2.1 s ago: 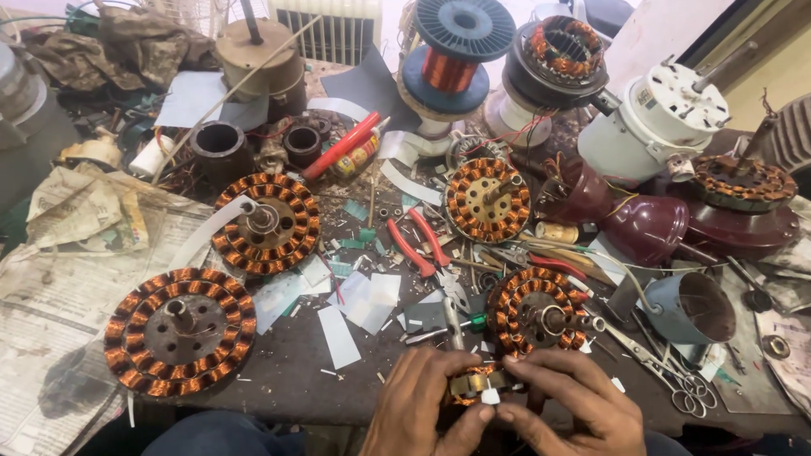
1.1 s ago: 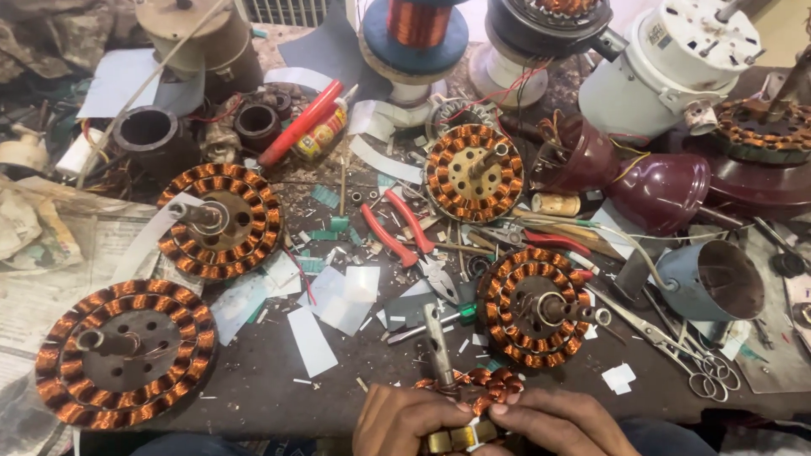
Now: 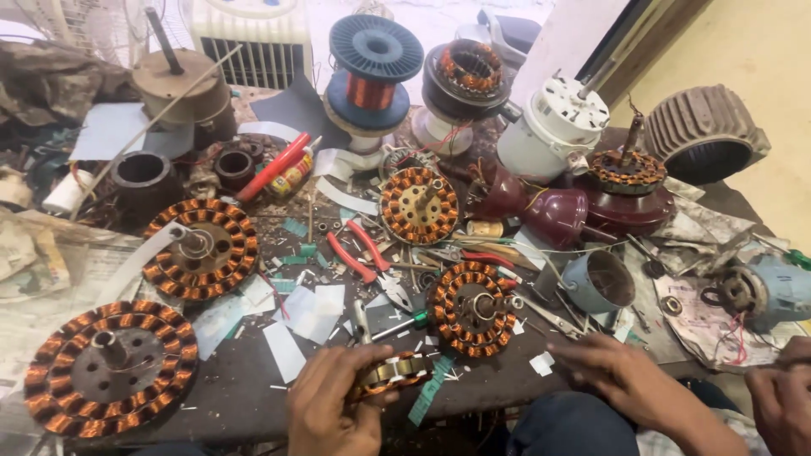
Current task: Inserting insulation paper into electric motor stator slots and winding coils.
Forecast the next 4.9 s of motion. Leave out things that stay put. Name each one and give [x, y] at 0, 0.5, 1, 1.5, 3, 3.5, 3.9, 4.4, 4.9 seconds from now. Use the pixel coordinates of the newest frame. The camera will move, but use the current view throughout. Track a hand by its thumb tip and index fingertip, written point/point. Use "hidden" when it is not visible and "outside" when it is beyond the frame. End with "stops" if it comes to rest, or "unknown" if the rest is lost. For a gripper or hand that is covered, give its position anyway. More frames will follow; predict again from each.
small copper-wound stator with shaft: [390, 374] [396, 364] [370, 367] [359, 380] [359, 380] [359, 380] [359, 380] [396, 367] [395, 368]
small white insulation paper piece: [547, 358] [569, 374] [369, 339] [342, 324] [345, 323] [341, 338] [374, 331] [474, 307] [460, 382]
left hand: [390, 381]/[386, 353] [397, 383]/[382, 332] [371, 364]/[354, 318] [338, 339]/[337, 320] [329, 328]/[329, 318] [329, 339]/[330, 329] [350, 363]/[351, 342] [418, 386]/[398, 351] [417, 384]/[394, 359]
right hand: [577, 363]/[555, 335] [595, 395]/[563, 369] [396, 321]/[392, 300] [358, 320]/[355, 313] [363, 331]/[355, 318] [344, 350]/[340, 332] [384, 329]/[381, 319] [489, 325]/[491, 307] [475, 382]/[478, 377]

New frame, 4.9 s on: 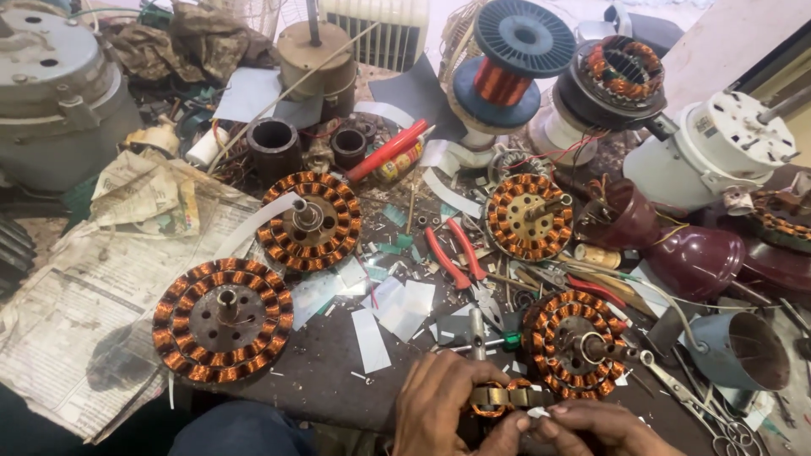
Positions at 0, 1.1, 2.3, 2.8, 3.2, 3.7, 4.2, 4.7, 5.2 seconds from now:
small copper-wound stator with shaft: [503, 398] [509, 405] [508, 402] [501, 419] [495, 430] [490, 429] [487, 401] [498, 399] [471, 395]
small white insulation paper piece: [537, 413] [526, 427] [510, 415] [514, 431] [508, 433] [502, 421] [506, 401] hidden hidden
small white insulation paper piece: [637, 424] [637, 424] [637, 424] [637, 424] [637, 424] [637, 424] [637, 424] [647, 429] [470, 335]
left hand: [519, 419]/[493, 382] [518, 427]/[499, 387] [488, 428]/[494, 386] [511, 434]/[489, 390] [517, 437]/[489, 394] [506, 426]/[481, 386] [483, 405]/[471, 349] [510, 427]/[499, 347] [491, 371]/[471, 316]
right hand: [555, 418]/[561, 414] outside/[540, 438] [518, 433]/[517, 414] [526, 434]/[539, 403] [527, 446]/[535, 415] [517, 438]/[527, 414] [665, 414]/[665, 396] [647, 438]/[667, 428] [488, 335]/[483, 319]

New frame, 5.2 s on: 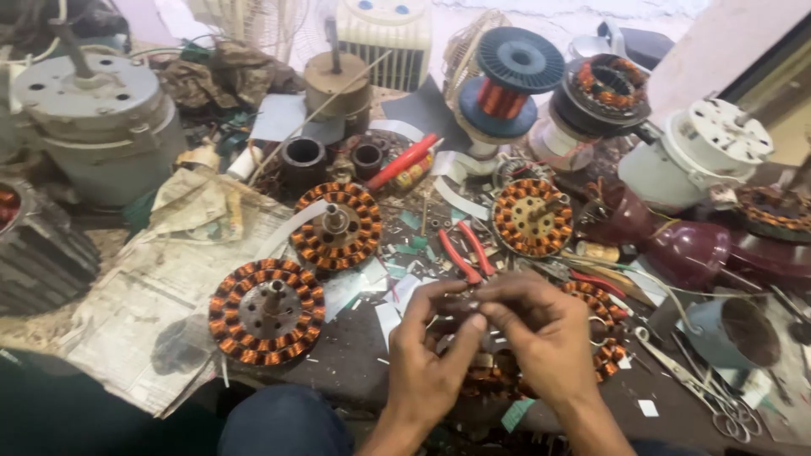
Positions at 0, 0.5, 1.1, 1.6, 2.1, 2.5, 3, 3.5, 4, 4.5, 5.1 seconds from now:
small copper-wound stator with shaft: [489, 369] [489, 369] [489, 369] [489, 369] [503, 353] [498, 353] [500, 357] [499, 362] [512, 381] stops
small white insulation paper piece: [475, 305] [462, 308] [466, 302] [467, 311] [502, 293] [498, 292] [498, 295] [571, 282] [544, 393] [534, 401] [522, 386]
left hand: [494, 334]/[476, 291] [456, 315]/[460, 306] [455, 308]/[456, 296] [459, 320]/[460, 299] [500, 371]/[490, 352] [502, 373]/[496, 360] [504, 383]/[505, 372] [534, 382]/[508, 343] [523, 389]/[497, 354] [522, 394]/[501, 354] [500, 386]/[501, 348]
right hand: [492, 306]/[487, 293] [474, 314]/[472, 303] [475, 312]/[477, 303] [475, 317]/[476, 305] [505, 299]/[508, 297] [501, 300]/[507, 295] [503, 299]/[508, 293] [575, 299]/[570, 291] [564, 400]/[567, 389] [553, 406]/[552, 399] [533, 400]/[534, 386]

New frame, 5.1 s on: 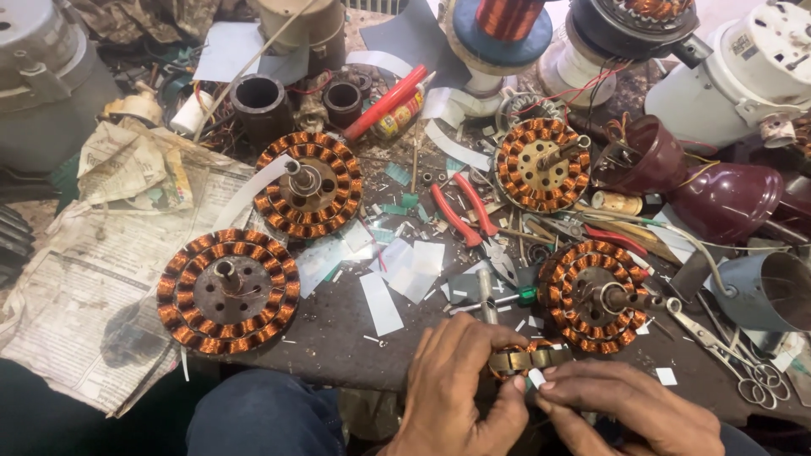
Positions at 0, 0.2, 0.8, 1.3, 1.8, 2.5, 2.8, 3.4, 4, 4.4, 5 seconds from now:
small copper-wound stator with shaft: [526, 361] [526, 358] [531, 364] [518, 379] [522, 388] [512, 347] [505, 340] [506, 350] [505, 355] [470, 361] [470, 361]
small white insulation paper piece: [667, 376] [667, 376] [667, 376] [667, 376] [667, 376] [667, 376] [667, 376] [637, 365] [601, 353] [467, 278] [452, 293]
left hand: [512, 387]/[512, 341] [511, 388]/[511, 343] [510, 392]/[515, 343] [529, 397]/[508, 347] [536, 402]/[522, 357] [537, 395]/[531, 336] [512, 364]/[497, 302] [506, 387]/[504, 309] [519, 377]/[512, 311] [463, 339]/[440, 281] [449, 308]/[448, 296]
right hand: [550, 397]/[552, 383] [545, 399]/[549, 383] [548, 400]/[543, 380] [548, 397]/[566, 354] [544, 398]/[563, 361] [680, 378]/[693, 342] [670, 395]/[680, 376] [630, 417]/[667, 365] [603, 369]/[604, 344] [483, 285]/[476, 258] [466, 302]/[464, 286]

